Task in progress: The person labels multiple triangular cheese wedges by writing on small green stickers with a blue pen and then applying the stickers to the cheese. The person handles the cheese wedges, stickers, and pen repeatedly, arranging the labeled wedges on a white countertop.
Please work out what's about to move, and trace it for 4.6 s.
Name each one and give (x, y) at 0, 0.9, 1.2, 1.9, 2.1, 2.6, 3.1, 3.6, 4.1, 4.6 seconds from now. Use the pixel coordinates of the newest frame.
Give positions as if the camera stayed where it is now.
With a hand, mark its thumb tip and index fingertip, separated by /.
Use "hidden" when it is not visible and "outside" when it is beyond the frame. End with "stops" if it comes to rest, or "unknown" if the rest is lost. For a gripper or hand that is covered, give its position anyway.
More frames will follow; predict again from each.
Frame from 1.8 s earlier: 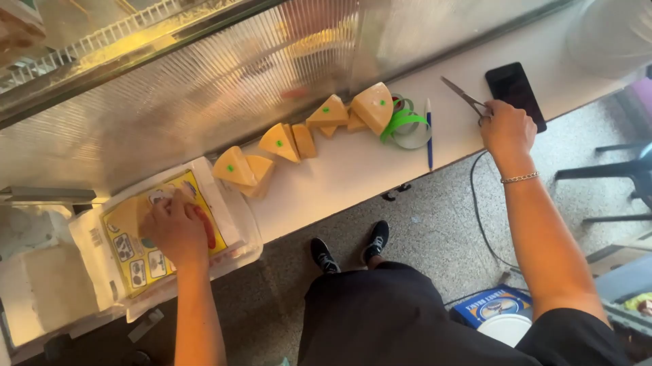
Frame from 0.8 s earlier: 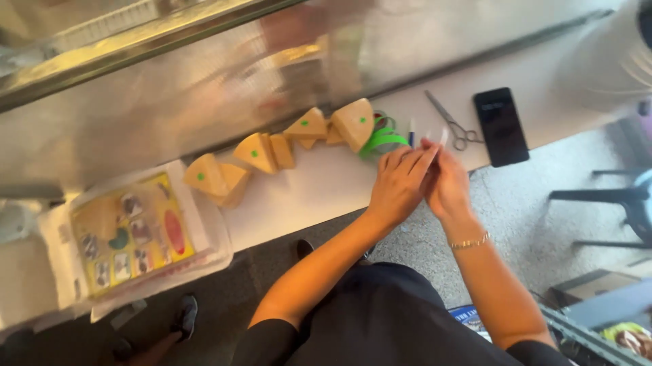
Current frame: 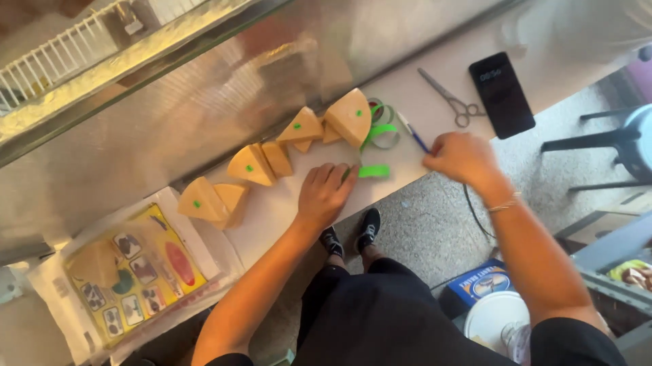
blue pen with white cap: (416, 137) (329, 185) (326, 184) (302, 172) (306, 173) (328, 179) stops
strip of green stickers: (378, 153) (354, 150) (355, 147) (350, 148) (347, 153) (350, 154) stops
left hand: (354, 176)/(355, 170) (300, 210)/(305, 197) (307, 209)/(305, 192) (318, 234)/(308, 199) (308, 224)/(311, 201) (301, 217)/(312, 199) stops
right hand: (417, 160)/(434, 159) (337, 181)/(336, 174) (337, 179)/(337, 174) (310, 174)/(322, 178) (316, 177)/(323, 181) (319, 194)/(327, 190) (321, 192)/(334, 193) (317, 195)/(331, 195) (316, 196)/(332, 194) (322, 191)/(336, 193)

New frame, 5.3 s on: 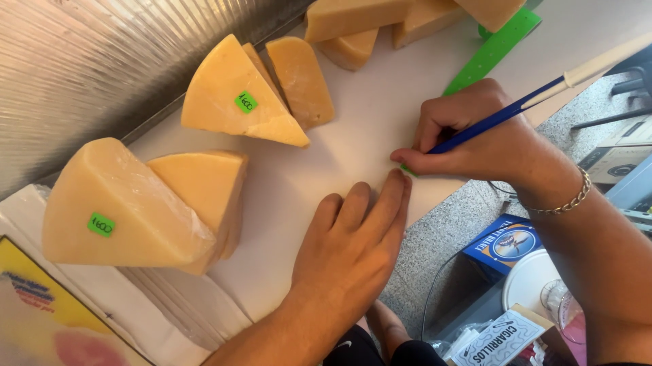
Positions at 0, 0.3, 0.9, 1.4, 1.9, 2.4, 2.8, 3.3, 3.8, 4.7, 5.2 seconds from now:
blue pen with white cap: (530, 101) (532, 102) (531, 101) (540, 99) (466, 198) (454, 226) (460, 243) (466, 253) (470, 244) (467, 127) (466, 124)
strip of green stickers: (491, 53) (492, 51) (493, 52) (495, 48) (525, 70) (537, 105) (523, 116) (519, 123) (515, 136) (394, 112) (393, 120)
small green price sticker: hidden hidden hidden hidden hidden (398, 180) (386, 184) (382, 193) (391, 197) hidden hidden
left hand: (381, 215)/(403, 175) (380, 218)/(403, 177) (380, 217)/(402, 177) (382, 213)/(403, 175) (428, 229)/(407, 178) (405, 208)/(387, 177) (370, 194)/(376, 188) (391, 201)/(388, 192) (378, 206)/(377, 199) outside outside
right hand: (394, 159)/(430, 155) (395, 154)/(432, 152) (397, 151)/(436, 152) (403, 150)/(436, 150) (447, 166)/(456, 169) (411, 181)/(446, 195) (388, 191)/(447, 197) (388, 193)/(448, 208) (402, 187)/(454, 196) (404, 107)/(405, 95) unknown

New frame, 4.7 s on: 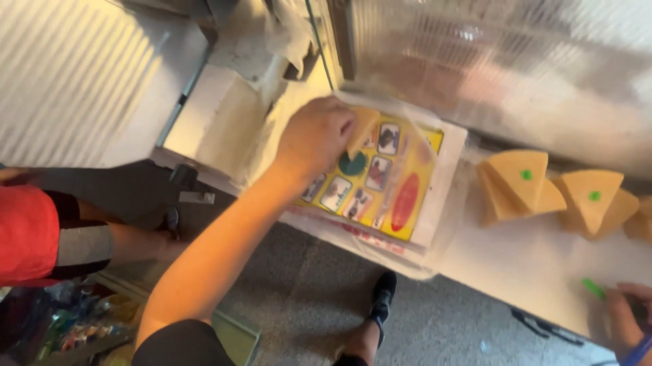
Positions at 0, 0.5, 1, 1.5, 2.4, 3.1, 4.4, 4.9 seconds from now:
blue pen with white cap: (642, 352) (651, 345) outside (615, 348) (598, 353) (648, 337) outside outside
strip of green stickers: (595, 289) (597, 290) (600, 291) outside outside outside outside outside
wrapped cheese wedge: (359, 127) (359, 125) (361, 135) outside outside outside stops
small green price sticker: hidden hidden (359, 135) hidden hidden outside hidden hidden
left hand: (353, 123)/(344, 130) (342, 135)/(334, 140) (372, 176)/(366, 111) outside outside (585, 293)/(604, 287) (561, 291)/(590, 283) (568, 288)/(587, 285)

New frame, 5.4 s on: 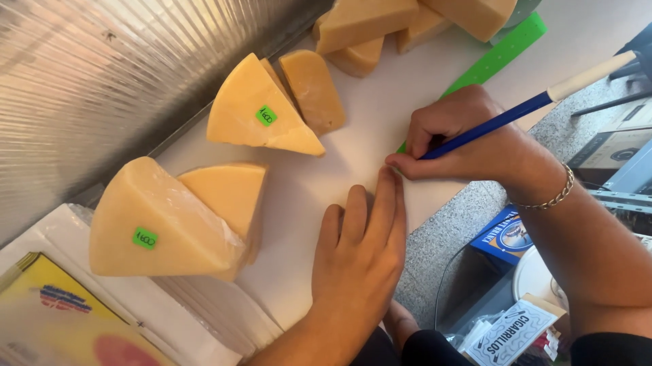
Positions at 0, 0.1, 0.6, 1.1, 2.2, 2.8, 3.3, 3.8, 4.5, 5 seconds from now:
blue pen with white cap: (520, 110) (520, 110) (530, 103) (529, 109) (531, 109) (531, 108) (502, 159) (492, 222) (500, 230) (480, 226)
strip of green stickers: (495, 59) (496, 59) (499, 59) (499, 57) (500, 56) (497, 58) (514, 52) (529, 84) (521, 112) (520, 118)
small green price sticker: hidden hidden hidden hidden hidden hidden (405, 171) (409, 196) stops
left hand: (383, 219)/(393, 179) (383, 218)/(394, 177) (385, 219)/(393, 177) (385, 217)/(393, 175) (385, 218)/(394, 177) (383, 215)/(394, 178) (385, 216)/(394, 180) (411, 213)/(384, 165) (395, 214)/(390, 185) (404, 215)/(386, 186)
right hand: (390, 162)/(424, 160) (390, 161)/(425, 159) (392, 158)/(430, 160) (391, 157)/(428, 158) (395, 151)/(434, 156) (399, 149)/(437, 154) (425, 129)/(411, 121) (422, 185)/(463, 170) (425, 197)/(453, 177) (411, 211)/(440, 171)

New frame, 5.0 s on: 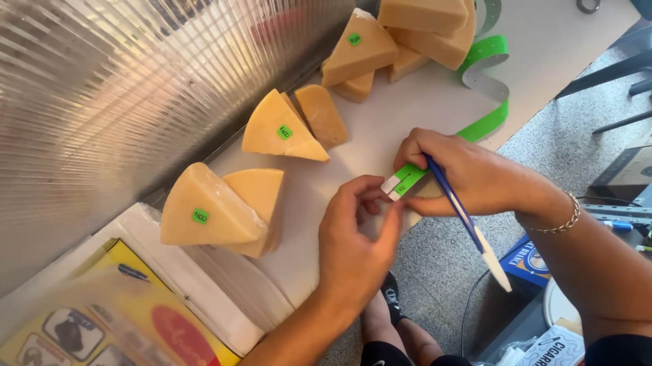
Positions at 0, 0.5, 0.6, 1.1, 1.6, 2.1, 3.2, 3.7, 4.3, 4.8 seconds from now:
blue pen with white cap: (464, 216) (487, 208) (486, 214) (490, 212) (492, 174) hidden (432, 232) (419, 209) (405, 187) (421, 211)
strip of green stickers: (483, 124) (482, 116) (482, 116) (468, 114) (422, 113) (429, 96) (494, 111) (488, 24) (460, 119) (474, 111)
small green price sticker: (401, 188) (394, 186) (394, 185) (394, 192) outside hidden hidden hidden outside outside
left hand: (396, 206)/(380, 183) (376, 201)/(382, 195) (379, 200)/(385, 192) (388, 197)/(385, 195) (315, 358)/(303, 353) outside (469, 52)/outside outside (631, 59)/outside outside
right hand: (406, 206)/(427, 171) (407, 180)/(440, 158) (403, 183)/(440, 160) (396, 192)/(442, 173) (423, 121)/(423, 119) (424, 99)/(428, 117) (385, 186)/(409, 184) (392, 185)/(396, 171) (381, 192)/(384, 180) (371, 182)/(387, 176)

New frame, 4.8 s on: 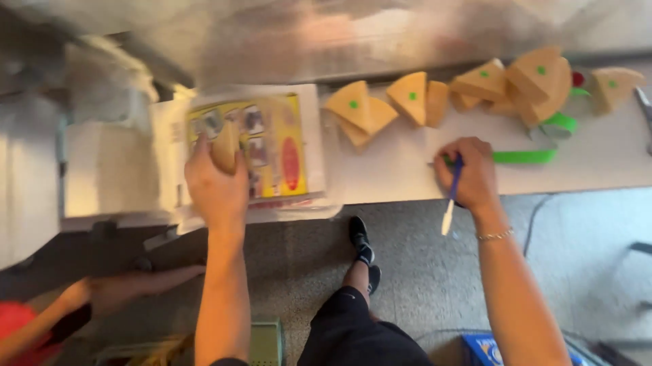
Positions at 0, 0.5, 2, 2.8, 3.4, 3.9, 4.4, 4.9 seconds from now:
blue pen with white cap: (452, 193) (473, 182) (528, 164) stops
strip of green stickers: (524, 157) (537, 136) (533, 136) stops
wrapped cheese wedge: (225, 145) (388, 160) stops
left hand: (248, 156)/(219, 143) (425, 181)/(435, 166) (429, 180)/(444, 170) stops
right hand: (437, 160)/(449, 161) (454, 153)/(472, 151) (451, 155)/(468, 163) (448, 158)/(467, 166) (451, 160)/(467, 169) (451, 159)/(468, 168) stops

